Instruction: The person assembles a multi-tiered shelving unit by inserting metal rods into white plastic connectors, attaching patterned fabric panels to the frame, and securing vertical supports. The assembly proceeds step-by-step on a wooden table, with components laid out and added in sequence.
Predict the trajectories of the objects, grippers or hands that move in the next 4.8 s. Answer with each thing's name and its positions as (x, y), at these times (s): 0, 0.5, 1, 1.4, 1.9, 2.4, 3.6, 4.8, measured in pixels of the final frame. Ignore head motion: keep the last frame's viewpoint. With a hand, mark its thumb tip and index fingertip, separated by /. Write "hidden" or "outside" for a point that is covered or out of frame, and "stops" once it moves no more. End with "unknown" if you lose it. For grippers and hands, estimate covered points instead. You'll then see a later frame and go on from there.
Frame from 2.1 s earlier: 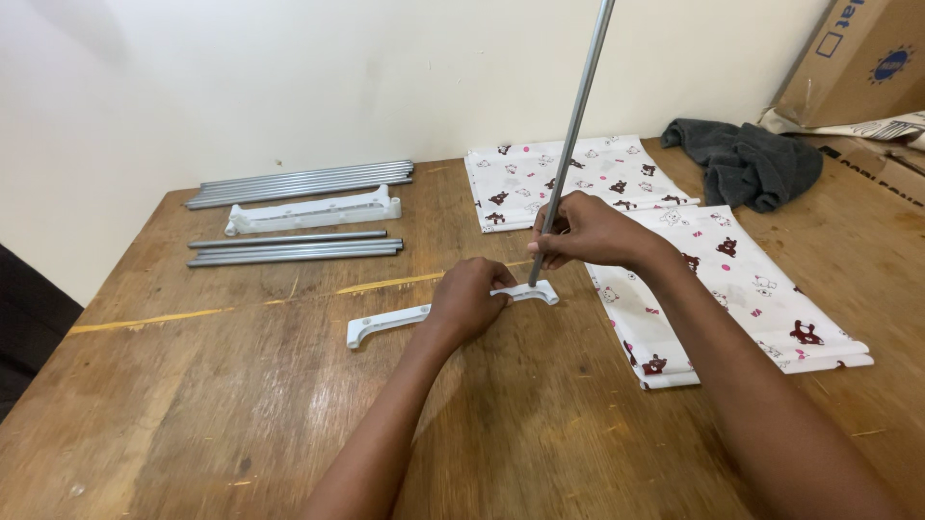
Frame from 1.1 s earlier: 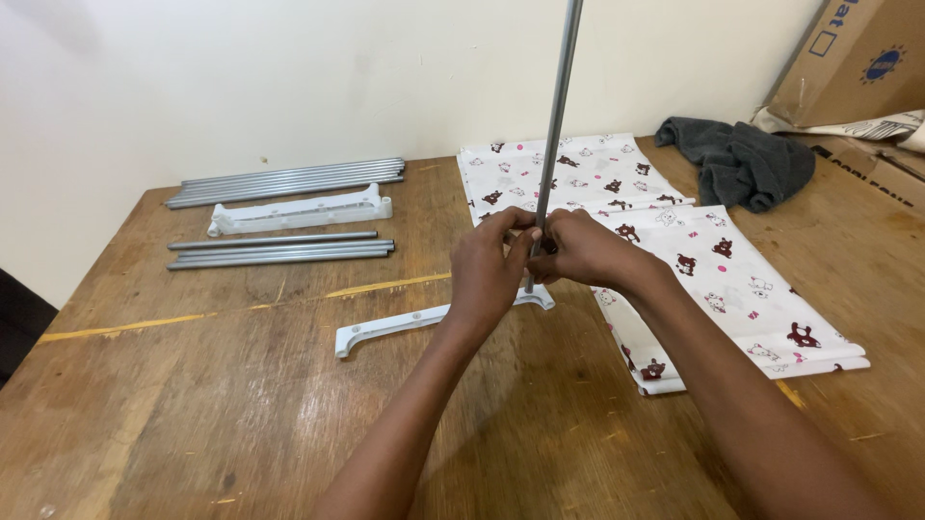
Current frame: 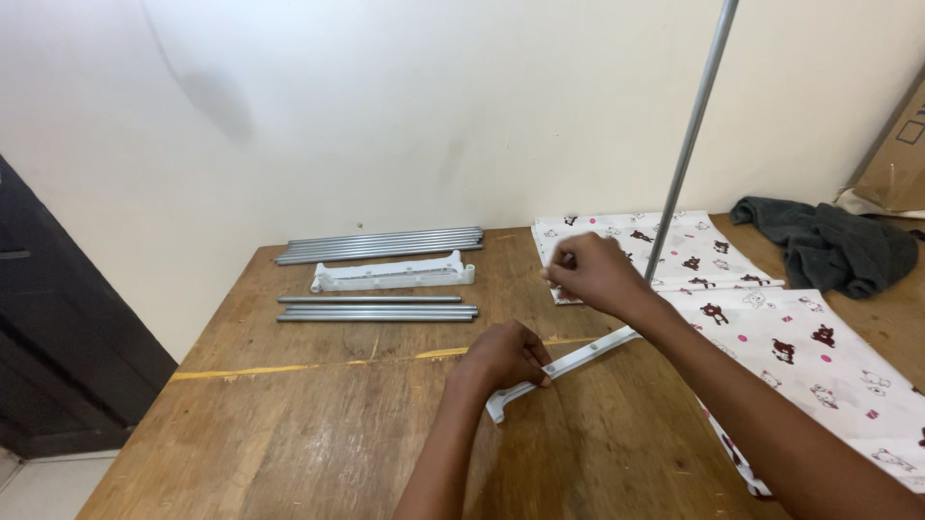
long metal rod: (689, 144) (685, 159) (680, 167) (688, 166) (676, 200) (670, 211) stops
long metal rod: (379, 254) (379, 254) (371, 255) (400, 221) (561, 191) (637, 214) (624, 211) (622, 217)
left hand: (542, 388)/(543, 368) (541, 391)/(540, 371) (542, 392)/(541, 370) (543, 386)/(541, 364) (541, 388)/(543, 369) (543, 393)/(565, 357) (610, 283)/(601, 271) (603, 292)/(597, 286)
right hand: (546, 272)/(559, 280) (471, 246)/(469, 246) (471, 250)/(472, 245) (518, 236)/(516, 234) (585, 312)/(589, 303) (604, 339)/(614, 328) (597, 338)/(603, 321) (610, 271)/(614, 263)

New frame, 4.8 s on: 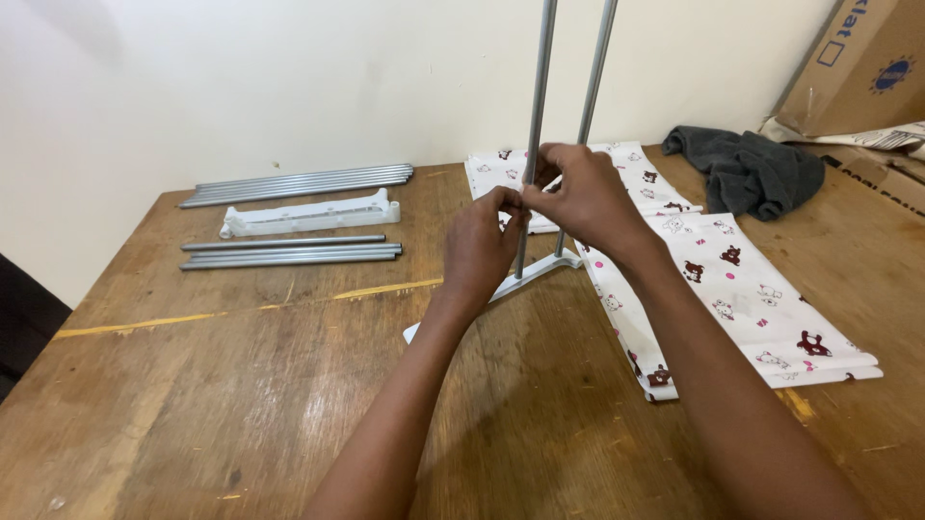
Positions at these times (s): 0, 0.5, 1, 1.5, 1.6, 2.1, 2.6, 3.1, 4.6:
white plastic connector: (503, 287) (486, 289) (470, 283) (472, 285) (472, 285) (472, 286) (480, 286) stops
long metal rod: (585, 123) (587, 80) (581, 64) (578, 72) (574, 76) (582, 58) (585, 85) (585, 106) (585, 106)
long metal rod: (535, 130) (526, 89) (521, 64) (527, 72) (526, 76) (528, 58) (531, 91) (530, 114) (530, 114)
long metal rod: (295, 194) (295, 194) (295, 194) (290, 189) (292, 190) (303, 193) (354, 78) (508, 122) (475, 128)
left hand: (522, 214)/(517, 209) (427, 331)/(423, 316) (428, 320)/(421, 305) (435, 329)/(427, 309) (437, 329)/(428, 309) (435, 326)/(427, 307) (433, 322)/(426, 309) (431, 326)/(424, 309) (470, 217)/(468, 198)
right hand: (524, 190)/(530, 182) (510, 195)/(536, 215) (405, 172)/(399, 173) (396, 178)/(391, 181) (395, 176)/(392, 178) (408, 180)/(406, 173) (442, 232)/(456, 222) (475, 267)/(484, 262) (474, 285)/(483, 264)

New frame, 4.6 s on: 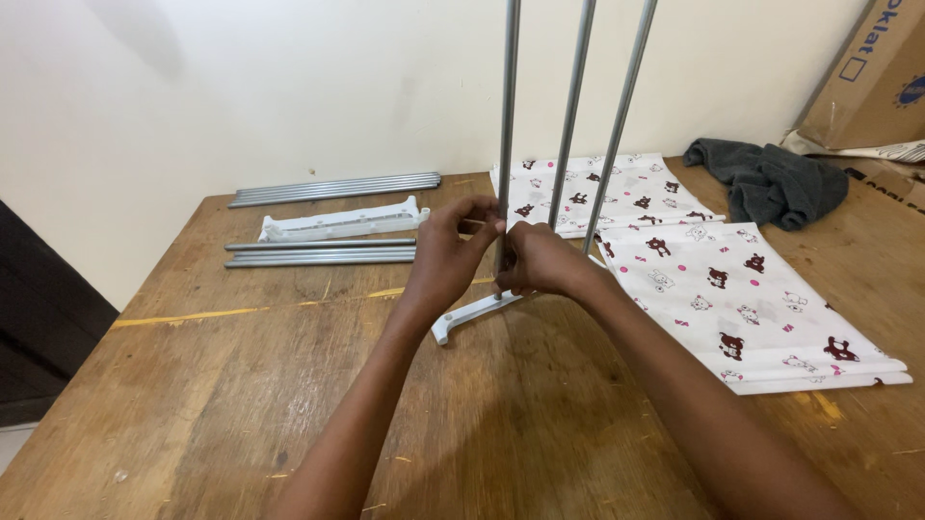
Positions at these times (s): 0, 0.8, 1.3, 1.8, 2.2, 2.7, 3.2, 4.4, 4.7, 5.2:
white plastic connector: (509, 298) (509, 298) (546, 268) (544, 274) (525, 281) (516, 287) (525, 281) (547, 278) stops
long metal rod: (617, 130) (617, 130) (668, 97) (654, 85) (639, 95) (629, 111) (635, 100) (647, 130) stops
long metal rod: (567, 137) (567, 137) (617, 102) (605, 96) (594, 103) (593, 119) (595, 108) (600, 133) stops
long metal rod: (507, 142) (509, 128) (555, 111) (549, 108) (552, 107) (556, 126) (554, 114) (548, 138) stops
long metal rod: (334, 195) (334, 195) (334, 195) (334, 195) (334, 195) (325, 198) (335, 191) (488, 148) stops
left hand: (502, 225)/(499, 207) (498, 242)/(497, 234) (469, 300)/(463, 278) (469, 307)/(472, 296) (476, 306)/(473, 293) (477, 308)/(474, 293) (475, 308)/(472, 295) (470, 308)/(473, 297) (469, 307)/(469, 297) (476, 229)/(482, 215)
right hand: (502, 290)/(510, 271) (493, 207)/(496, 201) (534, 178)/(535, 172) (480, 217)/(498, 240) (418, 186)/(414, 181) (420, 191)/(415, 187) (438, 191)/(432, 184) (479, 268)/(488, 267) (480, 270)/(490, 267) (482, 276)/(489, 276)

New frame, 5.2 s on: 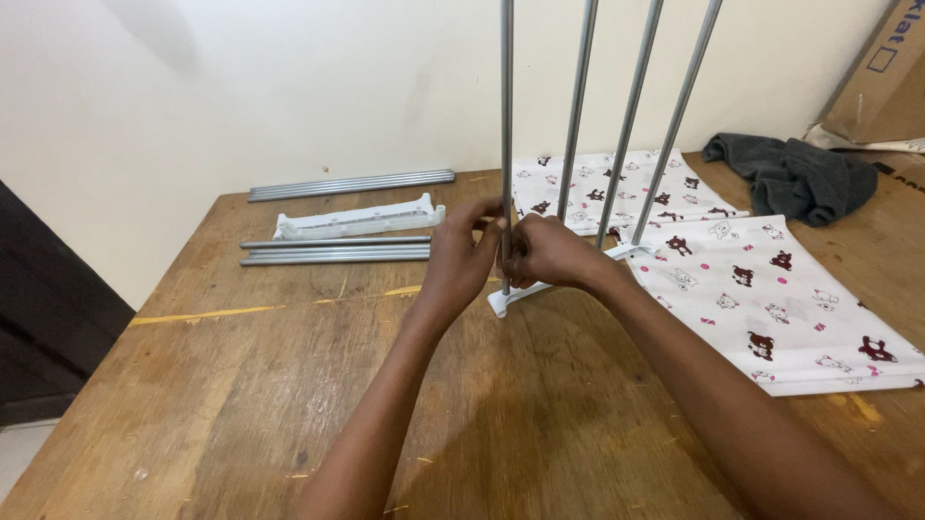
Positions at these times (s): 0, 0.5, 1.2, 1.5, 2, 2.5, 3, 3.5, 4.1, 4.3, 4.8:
white plastic connector: (571, 272) (571, 272) (568, 271) (471, 249) (385, 264) (421, 303) (405, 350) (350, 365) stops
long metal rod: (676, 120) (676, 120) (706, 91) (697, 45) (522, 119) (551, 227) (540, 257) (496, 264) (506, 265) (505, 267) (490, 274)
long metal rod: (627, 126) (627, 126) (654, 102) (671, 44) (542, 150) (564, 262) (556, 298) (508, 307) (508, 307) (507, 309) (504, 314)
long metal rod: (574, 133) (574, 133) (600, 106) (648, 60) (568, 193) (576, 308) (573, 350) (520, 356) (520, 356) (523, 357) (513, 366)
long metal rod: (507, 142) (524, 142) (536, 114) (590, 108) (600, 248) (592, 373) (584, 416) (530, 421) (538, 420) (541, 421) (528, 429)
bear-patterned fabric panel: (610, 189) (610, 189) (610, 189) (610, 189) (610, 189) (610, 189) (610, 189) (610, 189) (611, 184) (613, 185) (662, 222)
left hand: (500, 221)/(505, 207) (517, 223)/(515, 216) (497, 238)/(503, 236) (459, 232)/(473, 251) (386, 230)/(391, 233) (425, 273)/(426, 273) (410, 322)/(396, 323) (376, 297)/(350, 294) (455, 287)/(444, 260) (462, 284)/(453, 256) (538, 293)/(523, 263)
right hand: (504, 270)/(510, 270) (505, 178)/(509, 172) (506, 180)/(508, 181) (563, 145)/(545, 140) (832, 37)/(846, 31) (587, 249)/(571, 225) (556, 271)/(552, 262) (516, 264)/(513, 263) (562, 226)/(555, 219) (563, 214)/(561, 216) (697, 249)/(692, 241)

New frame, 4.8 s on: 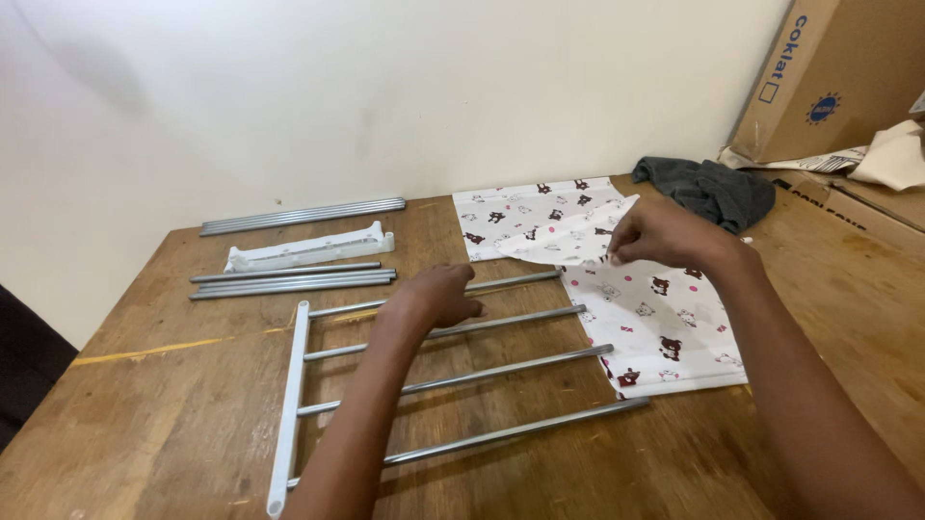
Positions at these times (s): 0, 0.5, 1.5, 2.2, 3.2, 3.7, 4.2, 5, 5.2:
white plastic connector: (292, 393) (269, 400) (180, 385) (187, 386) (183, 391) (177, 391) stops
long metal rod: (434, 293) (412, 300) (359, 297) (368, 284) (369, 289) (370, 293) (361, 306) stops
long metal rod: (448, 331) (419, 340) (354, 343) (361, 334) (359, 340) stops
long metal rod: (458, 380) (431, 387) (347, 395) (353, 391) (352, 398) stops
long metal rod: (474, 441) (442, 449) (336, 465) (339, 462) (341, 470) (340, 468) stops
bear-patterned fabric panel: (585, 238) (662, 264) (645, 284) (640, 296) (640, 301) (639, 305) (630, 310) (648, 308) (647, 309)
left hand: (478, 309)/(465, 281) (471, 288)/(478, 287) (458, 281)/(461, 283) (467, 264)/(467, 264) (469, 275)/(471, 273) (469, 278)/(471, 272) (484, 382)/(476, 364) (490, 455)/(493, 433) (489, 455)/(491, 433)
right hand: (617, 261)/(613, 255) (626, 315)/(620, 307) (510, 278)/(507, 266) (505, 263)/(502, 261) (511, 269)/(510, 263) (503, 276)/(499, 267) (583, 398)/(565, 377) (580, 335)/(588, 325) (573, 348)/(584, 334)

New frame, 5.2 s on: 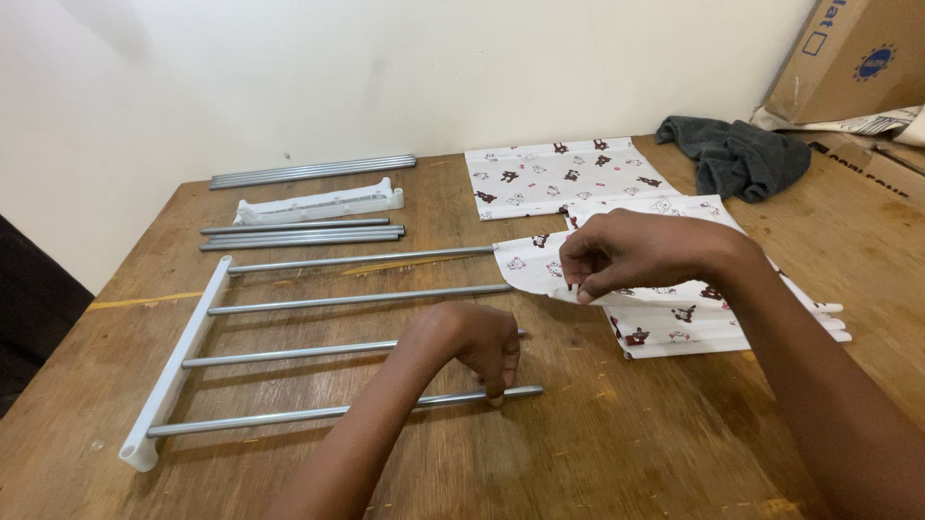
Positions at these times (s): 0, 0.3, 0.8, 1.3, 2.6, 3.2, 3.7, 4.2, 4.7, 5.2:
white plastic connector: (188, 344) (191, 345) (186, 343) (186, 341) (226, 333) (264, 303) (256, 284) (274, 244) (322, 233) (348, 235)
long metal rod: (369, 259) (367, 258) (363, 259) (361, 258) (383, 249) (391, 226) (389, 212) (420, 181) (455, 172) (480, 172)
long metal rod: (361, 299) (360, 297) (357, 298) (355, 296) (386, 285) (395, 264) (392, 251) (422, 217) (459, 209) (485, 211)
long metal rod: (354, 348) (358, 342) (355, 340) (355, 338) (390, 328) (399, 307) (396, 293) (424, 264) (458, 257) (487, 261)
long metal rod: (347, 410) (351, 398) (349, 392) (348, 390) (397, 379) (412, 355) (403, 344) (425, 320) (462, 315) (494, 318)
bear-patterned fabric panel: (658, 267) (656, 270) (651, 276) (650, 274) (641, 272) (629, 262) (614, 257) (649, 249) (645, 252) (642, 258)
left hand: (493, 408)/(495, 388) (497, 389)/(502, 367) (493, 380)/(503, 360) (493, 376)/(501, 358) (222, 312)/(209, 317) (248, 280)/(247, 284) (240, 251)/(247, 260) (265, 201)/(282, 217) (317, 188)/(336, 210) (344, 187)/(362, 207)
right hand: (579, 305)/(592, 291) (570, 351)/(566, 336) (575, 364)/(568, 350) (571, 364)/(563, 349) (509, 286)/(522, 273) (488, 275)/(508, 259) (501, 282)/(522, 271) (534, 249)/(552, 254) (523, 240)/(545, 249) (518, 239)/(541, 249)

